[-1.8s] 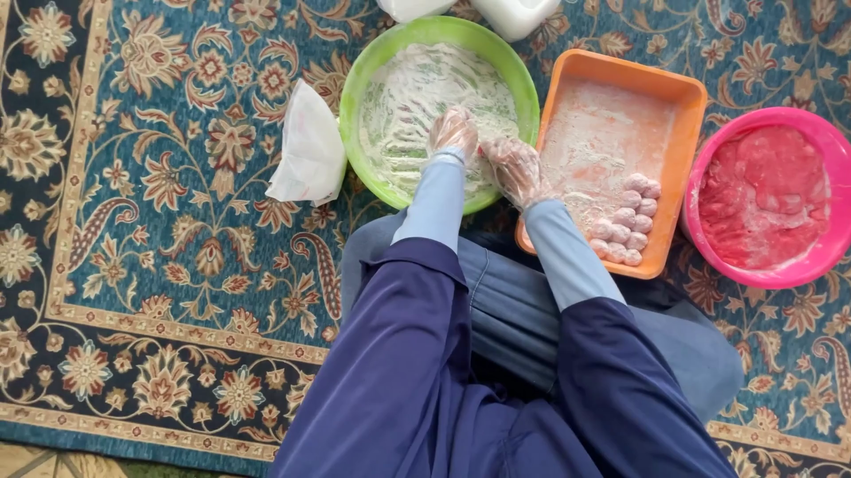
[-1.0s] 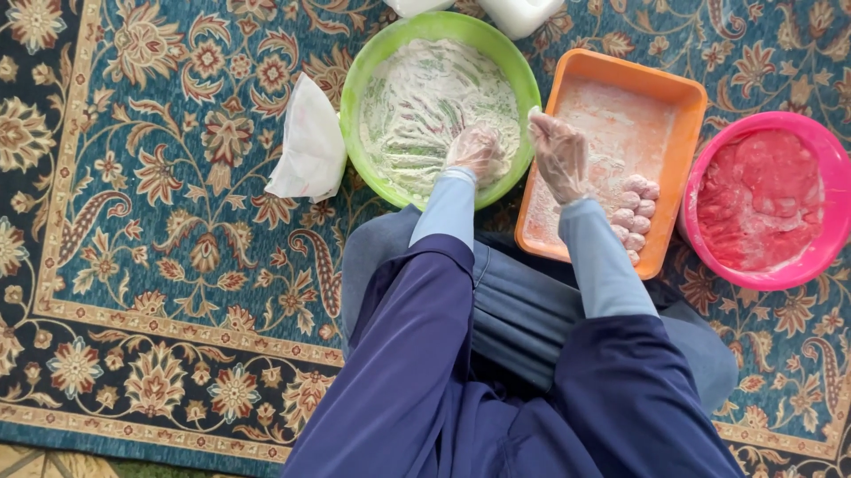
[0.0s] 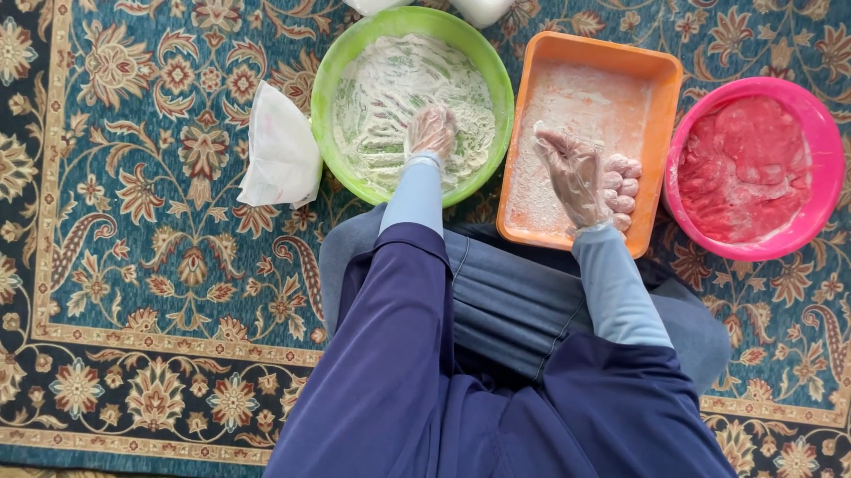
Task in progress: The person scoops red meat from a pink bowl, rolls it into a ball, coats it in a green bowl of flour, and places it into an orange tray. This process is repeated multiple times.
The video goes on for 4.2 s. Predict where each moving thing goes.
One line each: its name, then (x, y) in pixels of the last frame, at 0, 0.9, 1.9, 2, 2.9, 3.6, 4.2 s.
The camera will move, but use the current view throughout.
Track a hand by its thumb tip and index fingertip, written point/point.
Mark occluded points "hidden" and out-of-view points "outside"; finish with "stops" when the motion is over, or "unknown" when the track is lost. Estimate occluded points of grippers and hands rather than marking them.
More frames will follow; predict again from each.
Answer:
flour-coated meat ball: hidden (456, 153) hidden hidden (468, 145) (461, 137) (540, 129)
left hand: (450, 119)/(450, 123) (454, 149)/(459, 161) (478, 153)/(469, 159) (470, 145)/(463, 151) (450, 122)/(455, 128) (450, 101)/(454, 108) (469, 123)/(468, 129)
right hand: (537, 142)/(537, 132) (538, 152)/(538, 142) (528, 151)/(526, 144) (531, 150)/(529, 142) (499, 148)/(491, 142) (459, 141)/(462, 123) (539, 133)/(540, 118)

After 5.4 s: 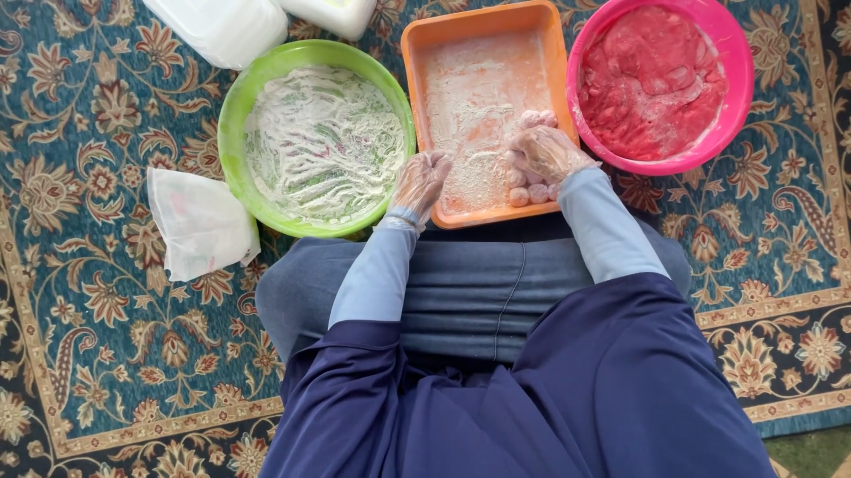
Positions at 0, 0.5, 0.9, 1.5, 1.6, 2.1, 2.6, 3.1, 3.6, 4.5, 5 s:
left hand: (451, 164)/(451, 171) (454, 164)/(455, 172) (456, 163)/(456, 170) (456, 166)/(455, 170) (455, 166)/(456, 173) (463, 169)/(456, 172) (465, 176)/(457, 171) (459, 176)/(454, 183) stops
right hand: (515, 158)/(516, 147) (541, 142)/(541, 134) (521, 150)/(528, 141) (516, 151)/(520, 148) (548, 133)/(549, 126) (645, 143)/(667, 125) (645, 133)/(650, 124) (659, 144)/(657, 125) (639, 124)/(647, 120) (644, 135)/(644, 127) (661, 136)/(662, 125)

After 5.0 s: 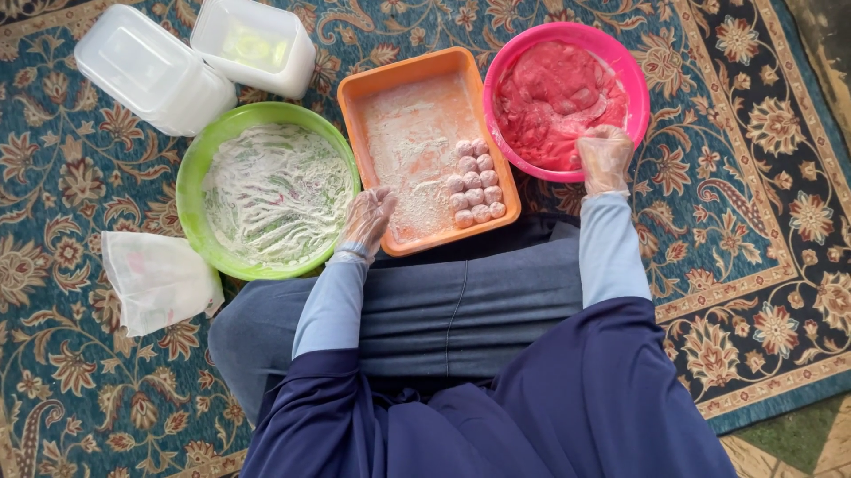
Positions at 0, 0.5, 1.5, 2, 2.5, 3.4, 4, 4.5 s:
piece of red meat paste: (581, 143) (612, 130) (399, 190) (409, 191) (411, 195) (420, 192) (428, 192) (434, 188)
left hand: (396, 202)/(396, 203) (397, 201)/(397, 200) (411, 196)/(405, 185) (405, 192)/(406, 186) (413, 196)/(408, 192) (418, 192)/(420, 193) (414, 193)/(418, 194) (414, 191)/(415, 199)
right hand: (573, 146)/(573, 136) (610, 116)/(629, 114) (397, 205)/(406, 174) (404, 192)/(405, 177) (409, 195)/(409, 182) (424, 190)/(426, 184) (436, 185)/(433, 178) (448, 176)/(447, 170)

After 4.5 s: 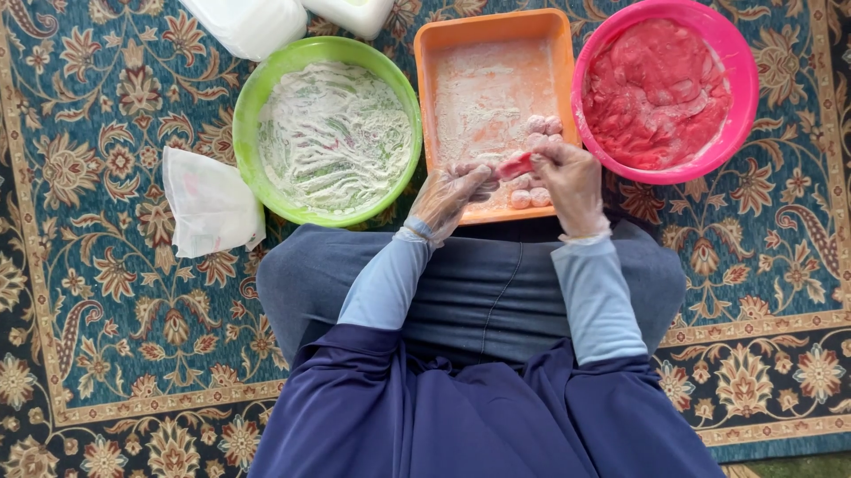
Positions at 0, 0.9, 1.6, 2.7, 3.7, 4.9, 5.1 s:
piece of red meat paste: (515, 166) (512, 167) (490, 165) (507, 172) (504, 166) (490, 174) (497, 174)
right hand: (531, 155)/(530, 148) (535, 153)/(538, 147) (500, 170)/(492, 153) (519, 171)/(527, 152) (523, 164)/(515, 158) (483, 184)/(485, 163) (492, 184)/(497, 168)

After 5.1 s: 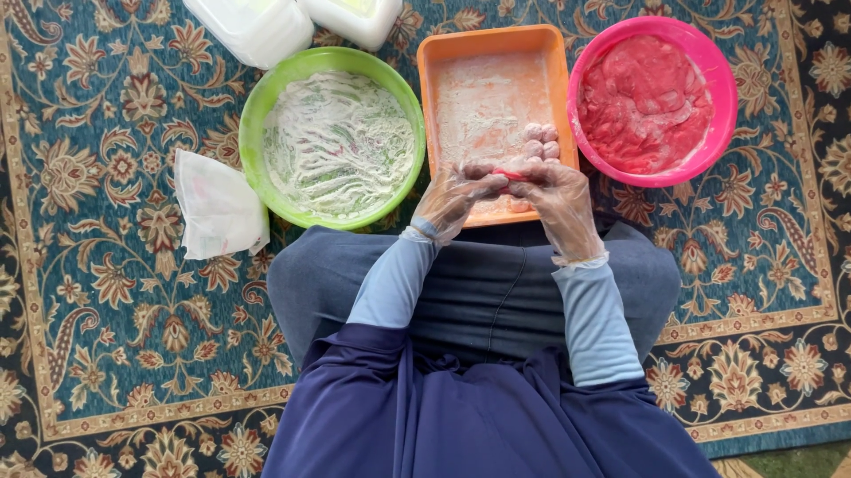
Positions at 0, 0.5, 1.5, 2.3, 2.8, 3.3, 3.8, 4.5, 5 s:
left hand: (512, 175)/(502, 175) (504, 166)/(495, 170) (499, 155)/(503, 169) (512, 176)/(508, 169) (514, 171)/(507, 172) (509, 166)/(503, 170) (506, 165)/(496, 169) (509, 159)/(506, 171) (515, 165)/(517, 163)
right hand: (505, 184)/(510, 169) (536, 173)/(543, 155) (519, 175)/(516, 156) (494, 181)/(499, 161) (508, 177)/(508, 168) (533, 164)/(539, 157) (546, 162)/(551, 150) (500, 172)/(508, 148) (493, 183)/(493, 162)

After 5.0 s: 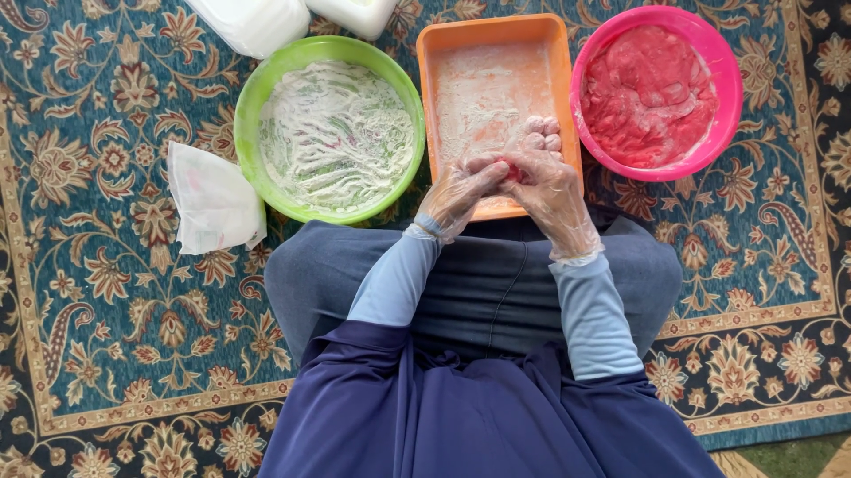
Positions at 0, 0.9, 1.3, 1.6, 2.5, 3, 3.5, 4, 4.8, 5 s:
piece of red meat paste: (511, 169) (522, 164) (528, 165) (531, 163) (502, 156) (512, 170) (523, 165) (528, 165) (526, 162) (524, 159)
left hand: (520, 159)/(521, 157) (517, 158)/(507, 165) (509, 161)/(506, 163) (507, 161)/(504, 162) (514, 158)/(512, 162) (516, 167)/(510, 167) (516, 162)/(508, 163) (508, 160)/(503, 160) (506, 155)/(501, 156) (510, 154)/(505, 153)
right hand: (497, 177)/(496, 156) (540, 159)/(547, 147) (552, 162)/(561, 147) (557, 162)/(565, 147) (502, 168)/(512, 143) (503, 174)/(498, 165) (535, 171)/(538, 152) (550, 165)/(557, 145) (543, 164)/(551, 149) (539, 161)/(542, 149)

